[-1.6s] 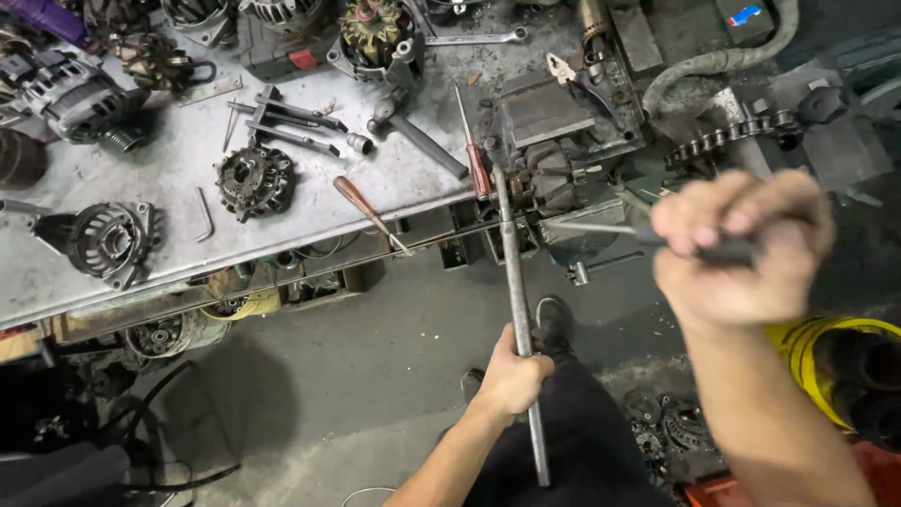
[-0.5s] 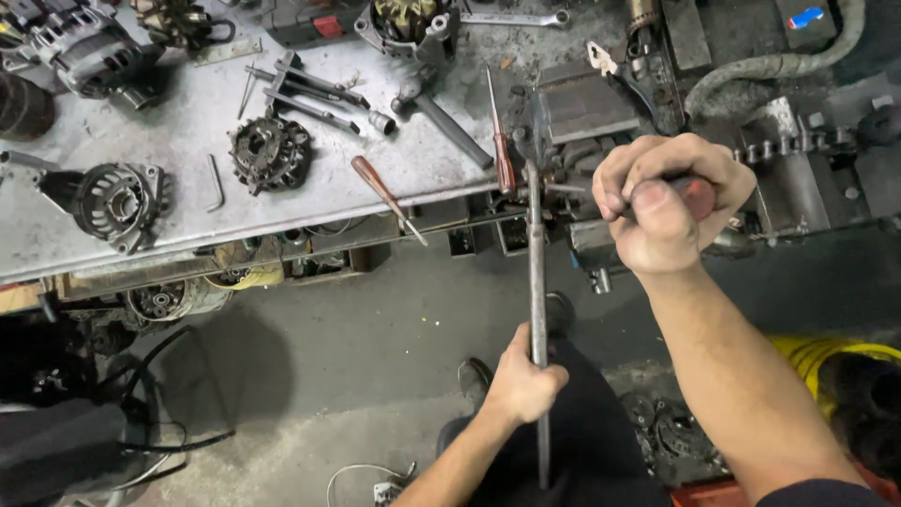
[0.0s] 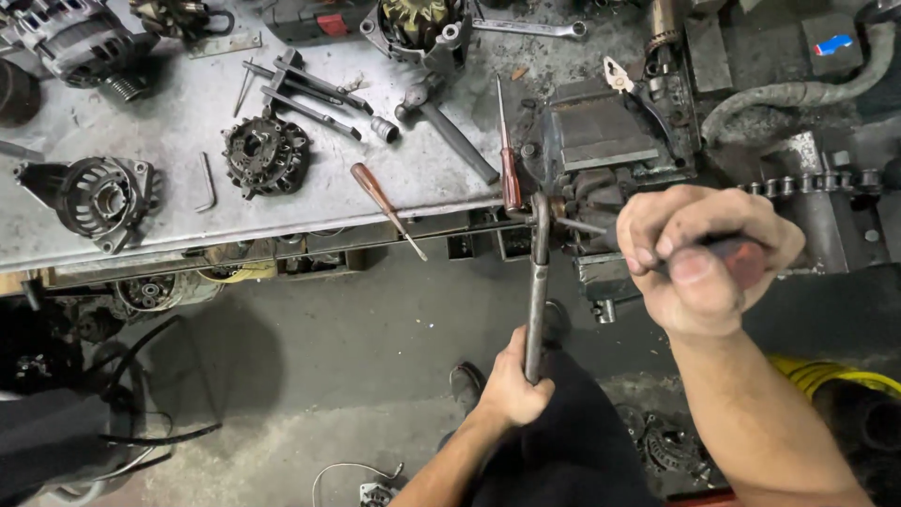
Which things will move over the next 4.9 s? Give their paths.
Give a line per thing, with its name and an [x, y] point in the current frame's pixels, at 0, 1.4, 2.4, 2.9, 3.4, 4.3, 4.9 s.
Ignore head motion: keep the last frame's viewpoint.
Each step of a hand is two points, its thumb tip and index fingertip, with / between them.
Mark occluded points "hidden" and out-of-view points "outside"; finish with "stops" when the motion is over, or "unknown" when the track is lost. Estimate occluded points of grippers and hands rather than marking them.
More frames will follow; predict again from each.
long steel pipe wrench: [539, 289] [553, 334] [585, 339] [567, 352] [591, 380] [573, 390] [553, 362]
screwdriver with red and black handle: [648, 246] [628, 337] [643, 478] [634, 502] [684, 491] [638, 506] [653, 487]
left hand: [537, 378]/[536, 326] [587, 417]/[576, 390] [556, 355]/[558, 363] [546, 358]/[610, 394] [608, 395]/[618, 399] [630, 443]/[601, 424] [600, 448]/[580, 378]
right hand: [675, 253]/[675, 247] [638, 376]/[638, 369] [603, 494]/[606, 385] outside/[576, 409] outside/[596, 433] outside/[596, 504] outside/[620, 484]

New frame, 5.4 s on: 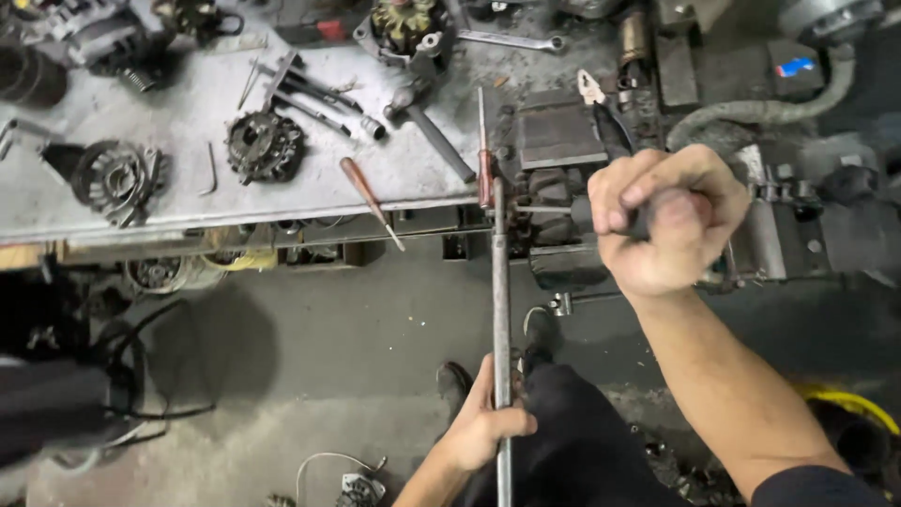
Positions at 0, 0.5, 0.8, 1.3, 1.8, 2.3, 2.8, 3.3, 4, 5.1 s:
long steel pipe wrench: [501, 324] [509, 353] [501, 346] [500, 336] [509, 329] [506, 331] [499, 308] [492, 320] [495, 322] [512, 350]
screwdriver with red and black handle: [591, 214] [542, 234] [549, 231] [543, 169] [541, 251] [522, 327] [487, 362] [491, 239] [494, 337] [538, 218]
left hand: [526, 425]/[523, 373] [533, 423]/[531, 375] [524, 430]/[524, 378] [512, 428]/[516, 362] [528, 411]/[519, 346] [534, 420]/[523, 359] [532, 411]/[519, 418] [509, 410]/[504, 348] [520, 402]/[505, 324] [543, 432]/[526, 397]
right hand: [665, 198]/[646, 205] [497, 222]/[508, 219] [505, 222]/[510, 224] [542, 87]/[575, 104] [541, 228]/[536, 234] [504, 320]/[516, 333] [464, 413]/[468, 385] [458, 242]/[481, 259] [463, 385]/[480, 391] [516, 188]/[528, 194]

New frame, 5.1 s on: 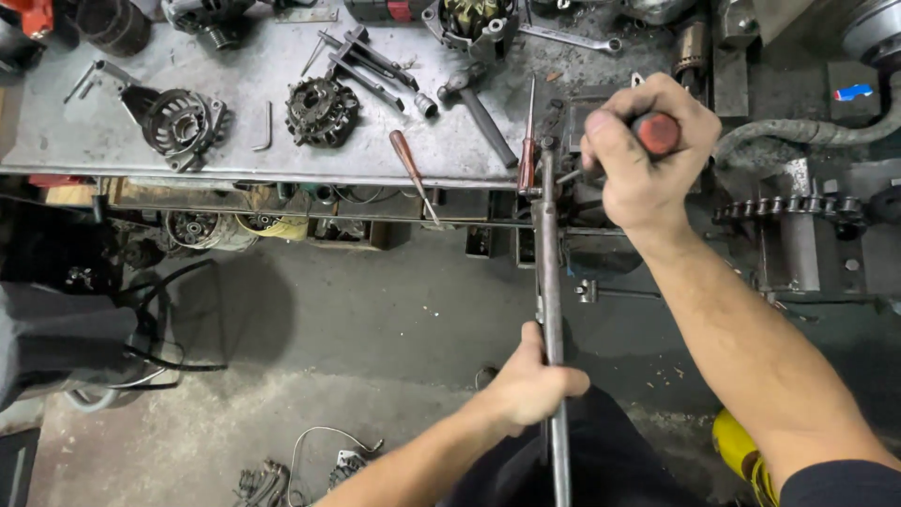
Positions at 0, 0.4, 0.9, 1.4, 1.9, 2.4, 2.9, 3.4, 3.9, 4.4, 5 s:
long steel pipe wrench: [552, 303] [531, 296] [536, 296] [539, 296] [540, 310] [525, 318] [515, 291] [486, 323] [525, 321] [534, 313] [543, 316]
screwdriver with red and black handle: [619, 152] [621, 161] [557, 407] [569, 392] [562, 426] [524, 439] [502, 396] [545, 421] [546, 466] [567, 440] [565, 452]
left hand: [572, 381]/[556, 353] [564, 351]/[550, 343] [529, 314]/[546, 341] [517, 311]/[555, 328] [560, 353]/[544, 351] [528, 373]/[522, 360] [518, 353]/[530, 325] [499, 359]/[496, 361] [504, 336]/[542, 350] [509, 316]/[544, 350] [554, 358]/[557, 350]
right hand: [603, 119]/[614, 125] [602, 136]/[613, 137] [516, 435]/[533, 313] [527, 406]/[523, 361] [525, 428]/[521, 403] [494, 443]/[492, 422] [488, 404]/[489, 394] [522, 446]/[515, 385] [505, 482]/[494, 425] [516, 462]/[507, 396] [526, 466]/[522, 418]

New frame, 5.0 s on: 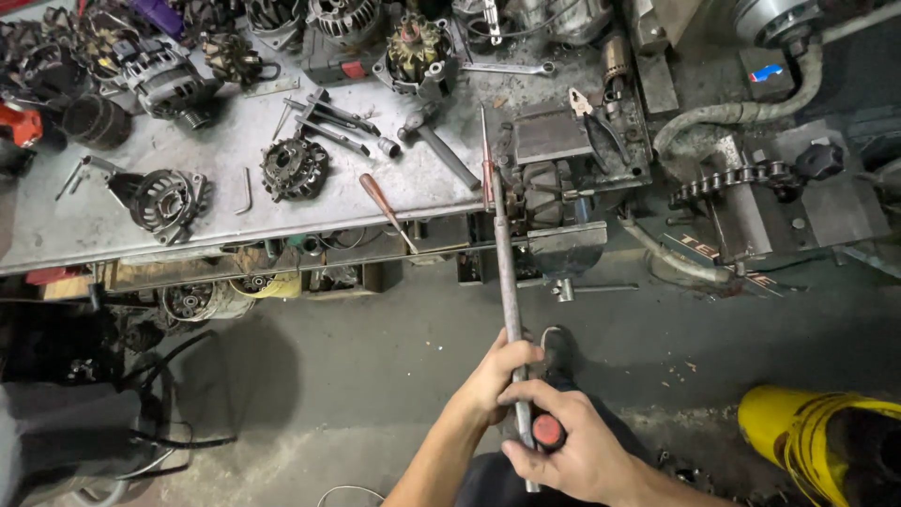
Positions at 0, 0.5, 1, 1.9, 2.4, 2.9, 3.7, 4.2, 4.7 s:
long steel pipe wrench: [511, 310] [506, 300] [502, 304] [499, 302] [511, 303] [511, 296] [510, 293] [507, 297] [512, 289]
screwdriver with red and black handle: [546, 430] [534, 422] [562, 181] [527, 200] [523, 242] [520, 239] [497, 234] [506, 175] [615, 339]
left hand: [532, 349]/[535, 343] [528, 376]/[532, 331] [520, 375]/[528, 336] [514, 369]/[523, 330] [528, 369]/[525, 315] [523, 364]/[512, 299] [531, 363]/[532, 314] [533, 372]/[517, 340] [540, 357]/[538, 333]
right hand: [513, 450]/[502, 405] [508, 435]/[506, 417] [623, 136]/[625, 150] [529, 210]/[528, 207] [516, 267]/[536, 230] [525, 259]/[524, 230] [496, 270]/[506, 251] [496, 182]/[503, 178] [534, 388]/[501, 347]

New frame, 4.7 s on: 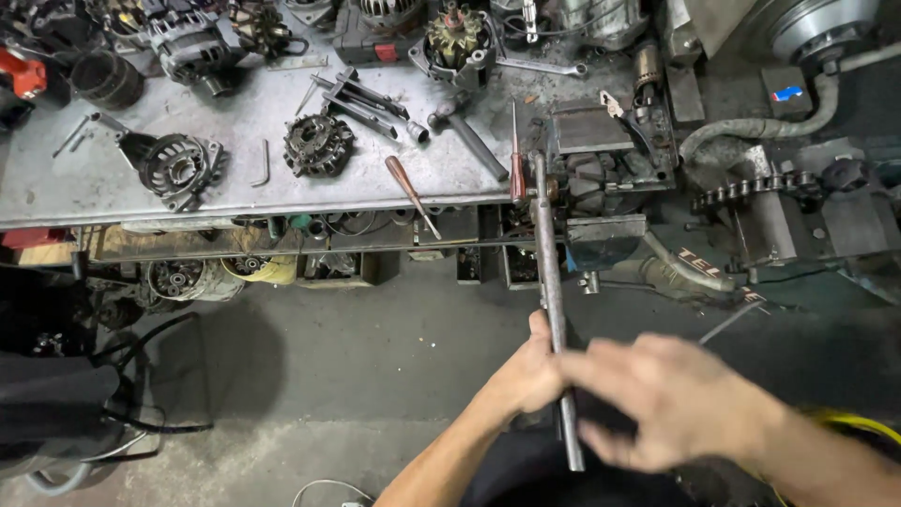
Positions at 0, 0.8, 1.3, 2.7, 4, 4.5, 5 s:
long steel pipe wrench: [553, 296] [556, 300] [557, 304] [559, 302] [523, 293] [529, 297] [536, 301]
screwdriver with red and black handle: [690, 352] [673, 319] [684, 353] [652, 403] [695, 167] [628, 125] [627, 122]
left hand: [581, 367]/[575, 342] [536, 308]/[576, 346] [541, 303]/[549, 374] [570, 321]/[587, 364] [530, 373]/[538, 333] [541, 373]/[546, 342] [562, 364]/[544, 351]
right hand: [594, 396]/[564, 351] [549, 416]/[543, 386] [549, 449]/[553, 406] [560, 446]/[559, 393] [721, 156]/[796, 112] [600, 100]/[605, 106] [606, 77]/[608, 80]

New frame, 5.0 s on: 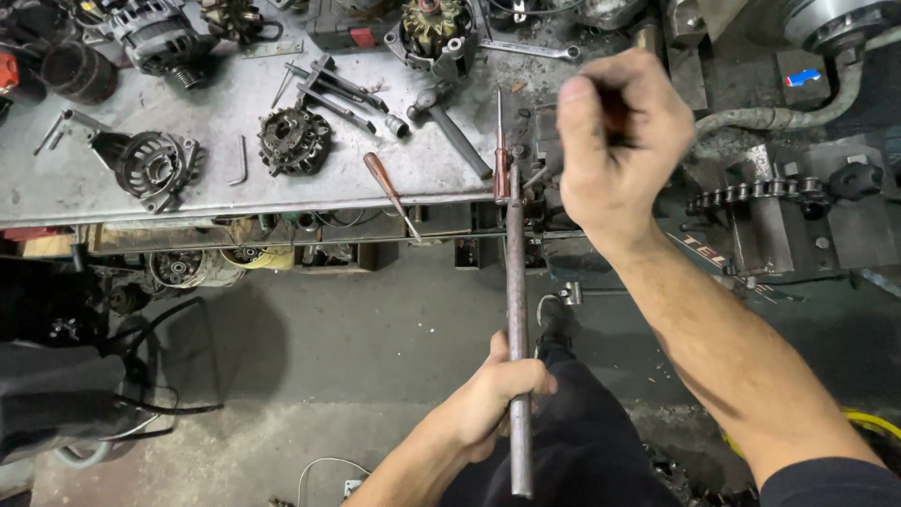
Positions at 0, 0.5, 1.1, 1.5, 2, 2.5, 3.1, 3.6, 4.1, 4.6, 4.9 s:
long steel pipe wrench: [517, 310] [514, 317] [516, 311] [513, 314] [507, 309] [502, 296] [507, 292] [512, 292] [510, 314] [505, 309] [501, 308]
screwdriver with red and black handle: [598, 134] [567, 133] [543, 236] [539, 261] [546, 154] [541, 149] [523, 131] [534, 169] [542, 177] [537, 385] [537, 385]
left hand: [542, 378]/[526, 360] [532, 400]/[531, 362] [529, 409]/[533, 326] [527, 408]/[520, 322] [515, 413]/[515, 328] [505, 395]/[504, 310] [507, 383]/[495, 301] [523, 382]/[503, 294] [538, 411]/[515, 308] [535, 397]/[516, 306] [514, 394]/[514, 312]
right hand: [573, 84]/[577, 86] [534, 109]/[545, 102] [510, 241]/[513, 233] [495, 274]/[509, 270] [532, 137]/[526, 143] [537, 145]/[539, 143] [556, 123]/[558, 122] [557, 172]/[566, 171] [575, 158]/[571, 151] [514, 417]/[517, 313] [509, 419]/[503, 318]

